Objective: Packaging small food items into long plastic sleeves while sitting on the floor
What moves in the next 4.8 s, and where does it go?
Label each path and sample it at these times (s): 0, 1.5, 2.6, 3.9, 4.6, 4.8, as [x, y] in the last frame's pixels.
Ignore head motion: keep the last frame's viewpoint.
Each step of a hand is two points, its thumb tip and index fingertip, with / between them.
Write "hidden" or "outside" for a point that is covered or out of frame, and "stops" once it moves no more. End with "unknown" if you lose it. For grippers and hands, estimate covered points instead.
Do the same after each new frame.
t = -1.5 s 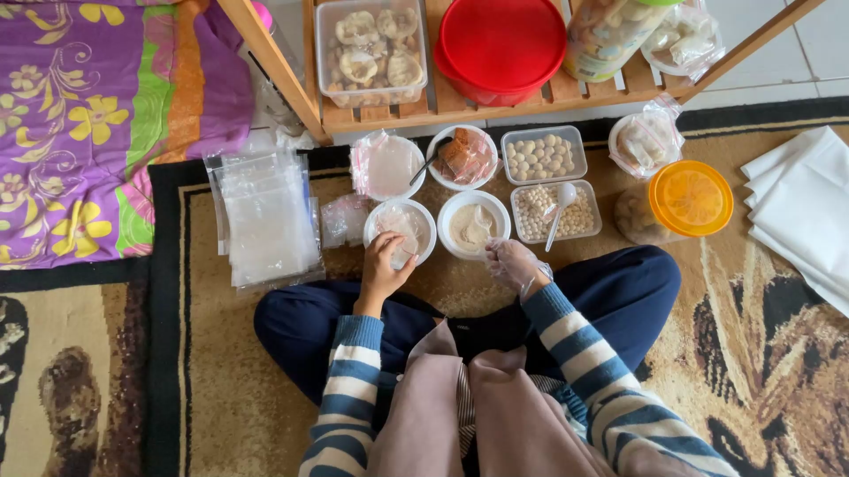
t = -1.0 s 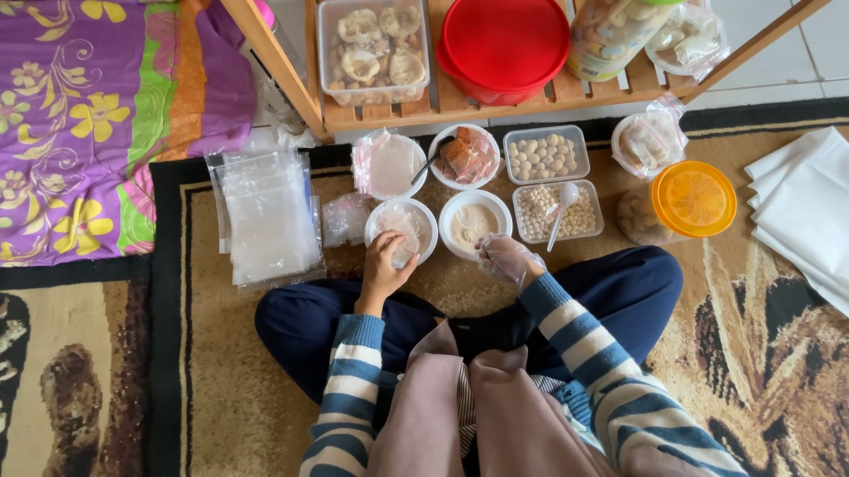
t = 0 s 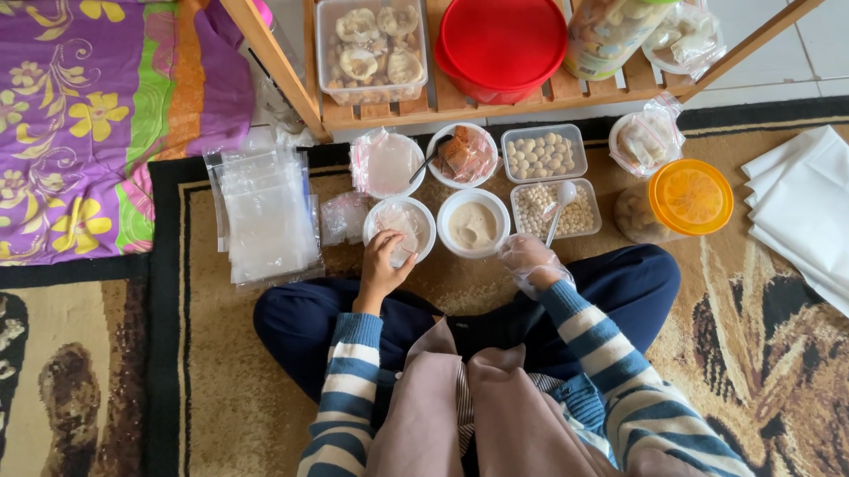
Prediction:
small clear plastic sachet: [399, 257] [398, 258] [397, 258] [434, 245] stops
small clear plastic spoon: [486, 244] [493, 233] [491, 238] [497, 214] [484, 224] [479, 234]
left hand: [418, 256]/[405, 238] [415, 257]/[404, 239] [414, 256]/[404, 238] [444, 248]/[435, 229] stops
right hand: [502, 252]/[497, 258] [519, 247]/[508, 252] [499, 241]/[498, 242] [516, 215]/[510, 204] [503, 240]/[497, 228] [498, 251]/[496, 239]

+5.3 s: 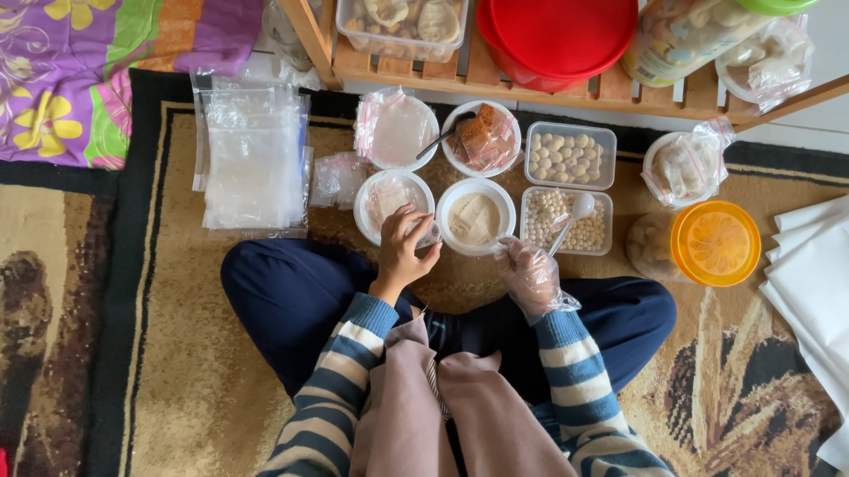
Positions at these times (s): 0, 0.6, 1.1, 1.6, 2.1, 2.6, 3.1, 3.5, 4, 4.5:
small clear plastic sachet: [427, 238] [431, 239] [442, 227] [454, 227] [463, 230] [470, 235] [464, 237] [463, 229] [444, 232] [441, 237]
small clear plastic spoon: [483, 236] [481, 240] [495, 223] [498, 231] [504, 233] [510, 231] [488, 232] [502, 224] [522, 215] [501, 208]
left hand: [438, 244]/[434, 218] [446, 243]/[435, 218] [450, 238]/[443, 214] [462, 238]/[459, 213] [472, 242]/[468, 215] [479, 238]/[476, 212] [465, 235]/[473, 209] [470, 231]/[463, 208] [450, 244]/[443, 218] [448, 248]/[443, 222]
right hand: [500, 251]/[499, 238] [498, 252]/[492, 243] [519, 241]/[512, 227] [520, 241]/[516, 230] [525, 240]/[527, 227] [520, 246]/[525, 223] [486, 247]/[497, 235] [518, 234]/[515, 236] [547, 224]/[549, 220] [534, 211]/[532, 207]

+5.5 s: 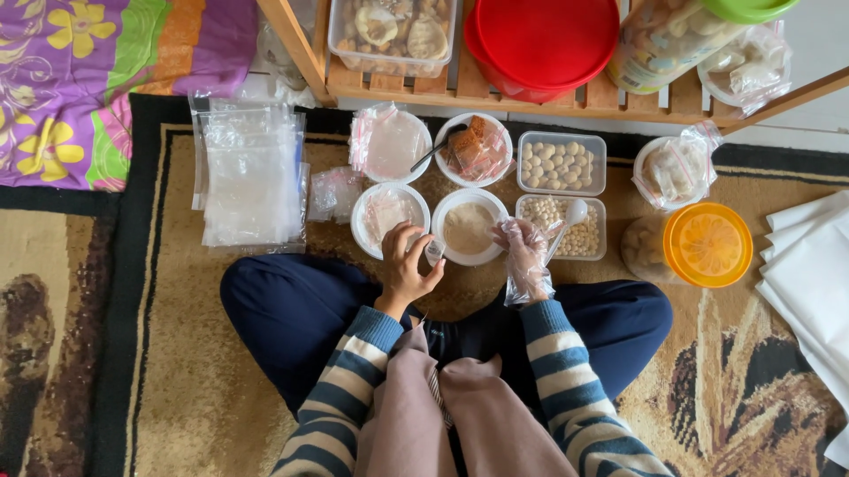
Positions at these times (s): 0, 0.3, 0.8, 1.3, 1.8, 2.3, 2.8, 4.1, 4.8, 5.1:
small clear plastic sachet: [434, 252] [433, 250] [452, 239] [459, 236] [458, 240] [444, 235] [431, 244] [436, 245] [458, 237] [465, 237]
small clear plastic spoon: [486, 231] [485, 233] [496, 223] [497, 239] [481, 246] [519, 229] [503, 219] [488, 238] [508, 229] [509, 232]
left hand: [443, 261]/[432, 239] [442, 261]/[432, 239] [462, 245]/[449, 224] [469, 243]/[459, 222] [468, 240]/[458, 216] [450, 242]/[439, 219] [439, 253]/[427, 231] [442, 252]/[434, 230] [467, 246]/[455, 222] [474, 243]/[461, 221]
right hand: [510, 220]/[508, 220] [507, 224]/[507, 224] [539, 221]/[535, 223] [520, 233]/[513, 238] [509, 267]/[504, 264] [553, 229]/[551, 234] [529, 220]/[528, 217] [509, 232]/[510, 231] [545, 224]/[541, 227] [541, 225]/[539, 227]

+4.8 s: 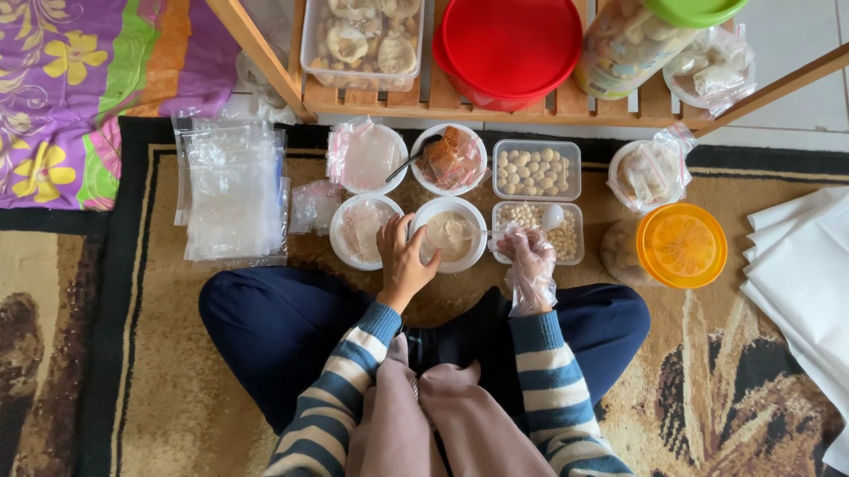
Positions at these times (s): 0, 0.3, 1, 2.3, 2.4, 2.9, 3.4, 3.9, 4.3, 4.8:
small clear plastic sachet: [430, 244] [436, 244] [437, 246] [412, 261] [412, 261] [405, 256] [404, 254] [407, 255] [418, 251] [429, 247]
small clear plastic spoon: [480, 235] [477, 237] [469, 251] [476, 234] [473, 234] [467, 240] [463, 244] [461, 253] [467, 244] [475, 240]
left hand: [439, 252]/[425, 229] [446, 249]/[432, 228] [448, 245]/[432, 228] [427, 266]/[414, 246] [426, 265]/[413, 246] [417, 262]/[403, 241] [417, 260]/[401, 239] [419, 260]/[405, 237] [426, 260]/[414, 237] [441, 251]/[428, 231]
right hand: [516, 229]/[512, 232] [508, 229]/[507, 231] [485, 260]/[483, 256] [492, 235]/[493, 224] [489, 232]/[491, 225] [480, 236]/[481, 229] [480, 239]/[480, 235] [476, 251]/[477, 248] [488, 246]/[488, 248] [506, 238]/[507, 238]

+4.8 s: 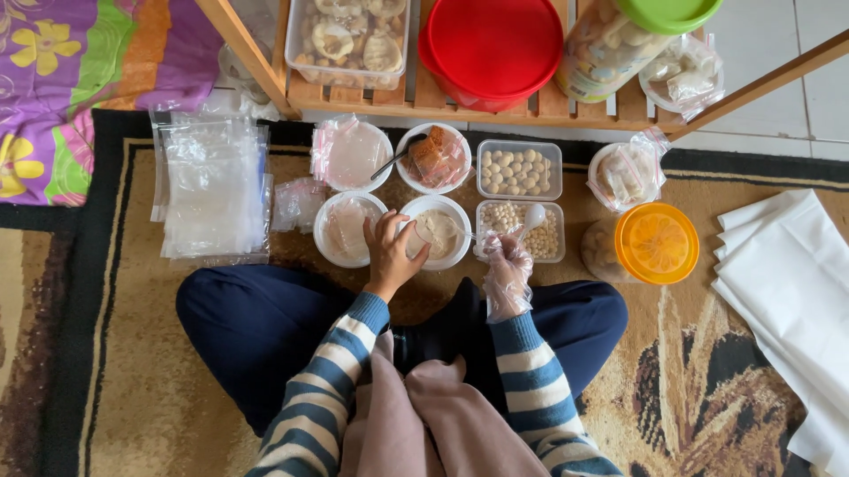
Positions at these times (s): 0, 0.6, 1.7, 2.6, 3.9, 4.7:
small clear plastic sachet: [415, 241] [422, 240] [361, 237] [376, 252] stops
small clear plastic spoon: [462, 235] [449, 238] [452, 235] [457, 232] [454, 232] [455, 253]
left hand: [428, 246]/[415, 226] [433, 241]/[421, 222] [375, 237]/[360, 227] [387, 260]/[375, 245] stops
right hand: [492, 232]/[493, 233] [462, 246]/[464, 244] [469, 236]/[463, 232] [474, 232]/[467, 226] [470, 223]/[467, 225] [472, 248]/[466, 246]

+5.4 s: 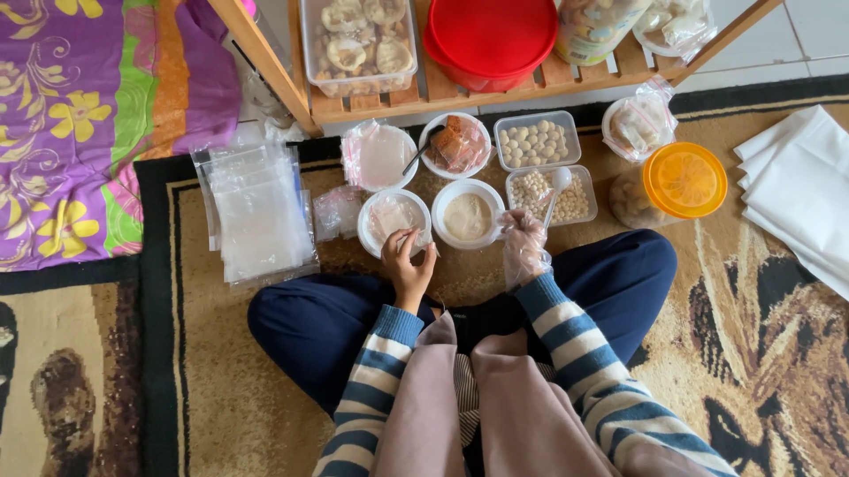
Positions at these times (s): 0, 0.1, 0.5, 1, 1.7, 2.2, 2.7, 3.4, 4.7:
small clear plastic spoon: [492, 223] [492, 222] [492, 223] [489, 210] [492, 205] [497, 200] [517, 195] [504, 193] [487, 216]
right hand: [505, 216]/[500, 213] [505, 215]/[500, 212] [518, 213]/[519, 217] [505, 203]/[502, 204] [505, 201]/[501, 199] [508, 204]/[499, 200] [526, 198]/[517, 191] [518, 186]/[513, 185] [509, 213]/[509, 219]

